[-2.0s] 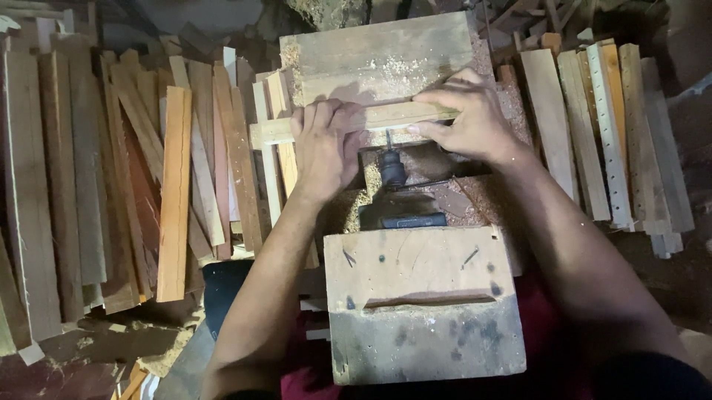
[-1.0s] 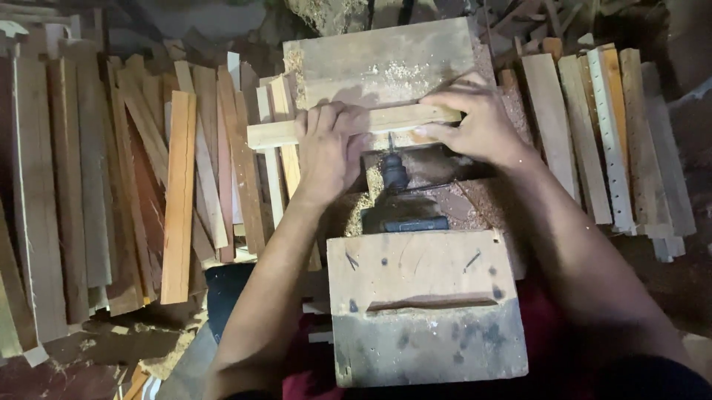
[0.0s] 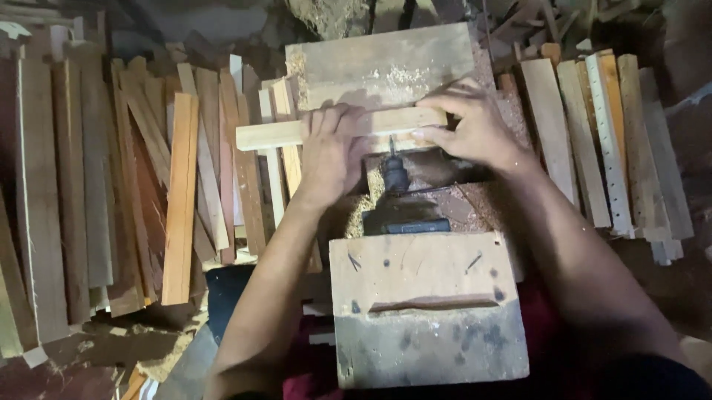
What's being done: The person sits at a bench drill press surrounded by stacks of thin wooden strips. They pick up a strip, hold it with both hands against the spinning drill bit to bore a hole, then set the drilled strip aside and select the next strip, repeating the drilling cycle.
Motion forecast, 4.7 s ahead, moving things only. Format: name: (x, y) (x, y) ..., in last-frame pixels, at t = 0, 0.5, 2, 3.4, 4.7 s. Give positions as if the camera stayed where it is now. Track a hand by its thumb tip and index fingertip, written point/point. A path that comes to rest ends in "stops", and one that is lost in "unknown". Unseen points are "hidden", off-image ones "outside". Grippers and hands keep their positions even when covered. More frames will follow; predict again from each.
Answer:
pale wooden strip: (342, 127) (338, 131) (321, 138) (303, 138) (399, 101)
left hand: (367, 143)/(365, 114) (370, 141)/(363, 118) (369, 149)/(361, 123) (372, 147)/(364, 121) (403, 112)/(413, 85)
right hand: (422, 135)/(423, 109) (418, 137)/(419, 113) (414, 142)/(416, 119) (409, 140)/(406, 117) (490, 146)/(503, 113)

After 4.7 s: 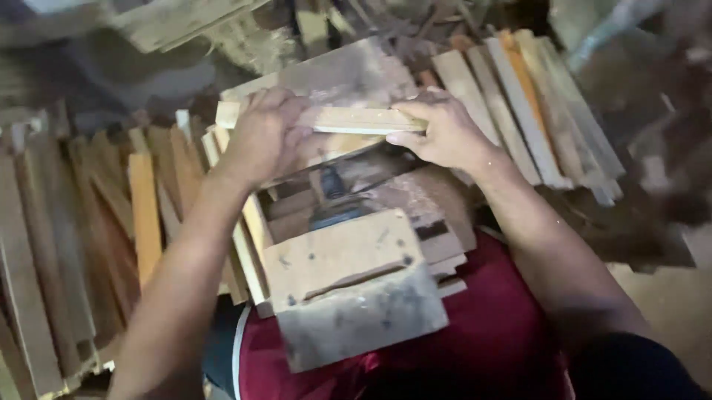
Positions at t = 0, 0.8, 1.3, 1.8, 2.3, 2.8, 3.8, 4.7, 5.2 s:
pale wooden strip: (320, 118) (562, 103) (577, 101) stops
orange wooden strip: (146, 220) (146, 220) (146, 220) (132, 242) (147, 239) (204, 204) (377, 113) (388, 112) (388, 116)
left hand: (308, 127)/(311, 103) (562, 121)/(568, 82) (366, 105)/(347, 65) (175, 230)/(163, 229) (168, 263)/(138, 268) (198, 237)/(177, 219) (295, 153)/(292, 132) (307, 156)/(305, 136) (300, 161)/(304, 139)
right hand: (391, 138)/(392, 109) (592, 137)/(607, 130) (475, 121)/(483, 94) (269, 186)/(252, 160) (205, 227)/(190, 207) (218, 217)/(185, 202) (338, 145)/(332, 115) (352, 144)/(344, 116) (352, 149)/(346, 119)

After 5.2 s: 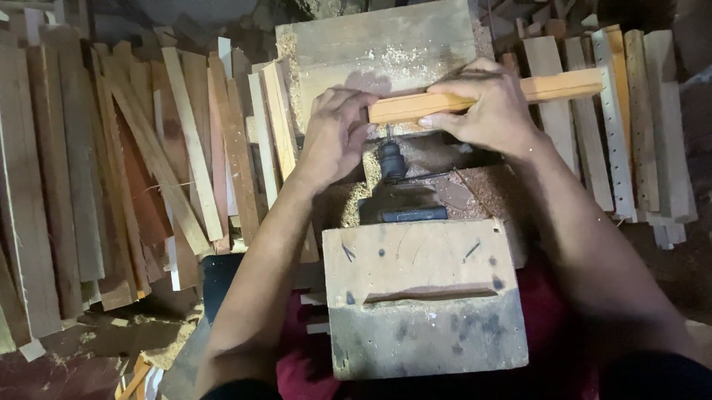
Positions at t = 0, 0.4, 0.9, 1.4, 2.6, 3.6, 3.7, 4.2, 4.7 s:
orange wooden strip: (485, 97) (482, 94) (469, 95) (466, 96) (443, 98) (429, 98) (428, 99) stops
left hand: (363, 127)/(376, 102) (375, 120)/(379, 89) (372, 125)/(367, 98) (370, 122)/(365, 97) (346, 125)/(345, 101) (370, 121)/(364, 93) (368, 121)/(363, 95) (367, 127)/(362, 103) (363, 123)/(363, 99)
right hand: (427, 126)/(430, 89) (427, 118)/(428, 87) (411, 121)/(417, 93) (404, 123)/(410, 89) (434, 120)/(438, 82) (417, 121)/(422, 85) stops

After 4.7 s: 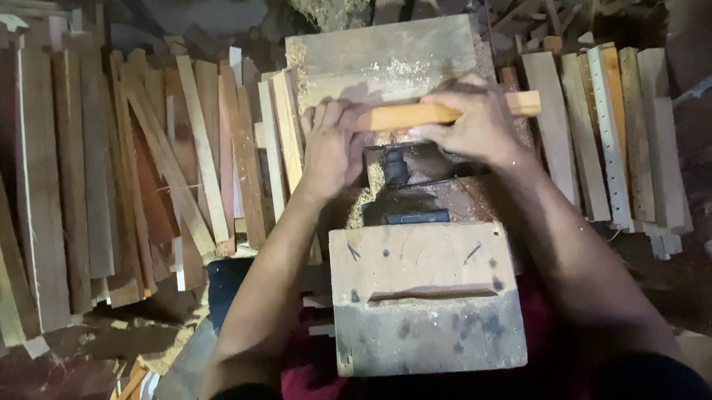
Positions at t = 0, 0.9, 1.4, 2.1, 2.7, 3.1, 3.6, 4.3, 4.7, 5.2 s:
orange wooden strip: (428, 113) (411, 112) (410, 118) (396, 114) (391, 117) (389, 122) (377, 115) (373, 122) (369, 116) (356, 118)
left hand: (368, 131)/(369, 108) (377, 127)/(366, 104) (370, 133)/(363, 109) (370, 129)/(362, 105) (363, 130)/(357, 107) (368, 133)/(357, 111) (368, 135)/(357, 107) (365, 138)/(358, 112) (357, 125)/(353, 108) (365, 127)/(359, 105)
right hand: (418, 133)/(424, 98) (435, 129)/(439, 95) (433, 133)/(437, 100) (437, 129)/(440, 94) (433, 130)/(438, 97) (432, 135)/(438, 101) (418, 127)/(424, 102) (418, 131)/(421, 107) (414, 129)/(421, 92) (421, 132)/(424, 98)

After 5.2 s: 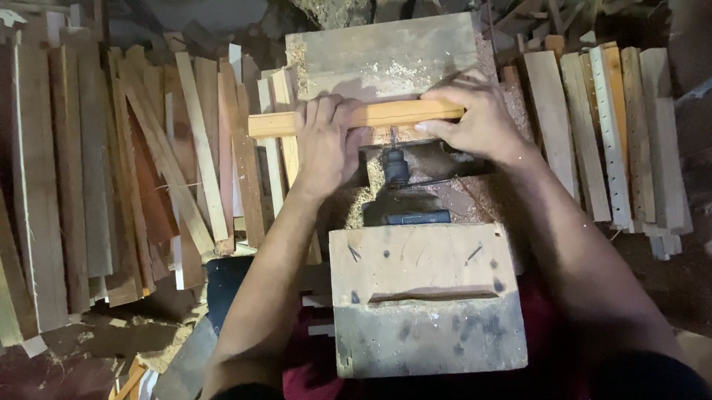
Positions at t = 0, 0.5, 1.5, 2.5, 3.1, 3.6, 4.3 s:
orange wooden strip: (356, 117) (355, 123) (337, 121) (321, 120) (320, 128) (308, 123) (303, 126)
left hand: (365, 126)/(359, 104) (364, 131)/(358, 110) (370, 126)/(363, 103) (372, 132)/(365, 106) (375, 137)/(364, 111) (364, 134)/(355, 106) (373, 133)/(363, 108)
right hand: (422, 132)/(425, 97) (422, 135)/(425, 101) (419, 129)/(421, 98) (410, 125)/(409, 98) (412, 131)/(412, 106) (410, 124)/(408, 98) (406, 127)/(403, 104)

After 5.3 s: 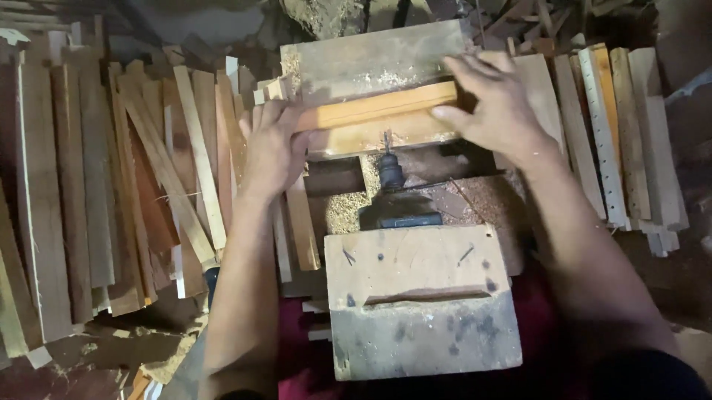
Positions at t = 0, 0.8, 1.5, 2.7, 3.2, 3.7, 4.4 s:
orange wooden strip: (354, 111) (642, 100) (706, 142) hidden hidden (627, 149) (627, 149)
cream wooden strip: (200, 157) (200, 157) (200, 157) (207, 163) (254, 159) (411, 118) (476, 109)
left hand: (312, 130)/(306, 106) (558, 102)/(601, 63) (593, 110)/(614, 50) (253, 224)/(236, 227) (231, 226)/(239, 217) (318, 146)/(323, 121) (375, 132)/(379, 113)
right hand: (431, 117)/(441, 59) (625, 159)/(633, 180) (645, 154)/(664, 139) (273, 195)/(254, 176) (267, 198)/(213, 167) (407, 137)/(396, 105) (417, 132)/(418, 108)

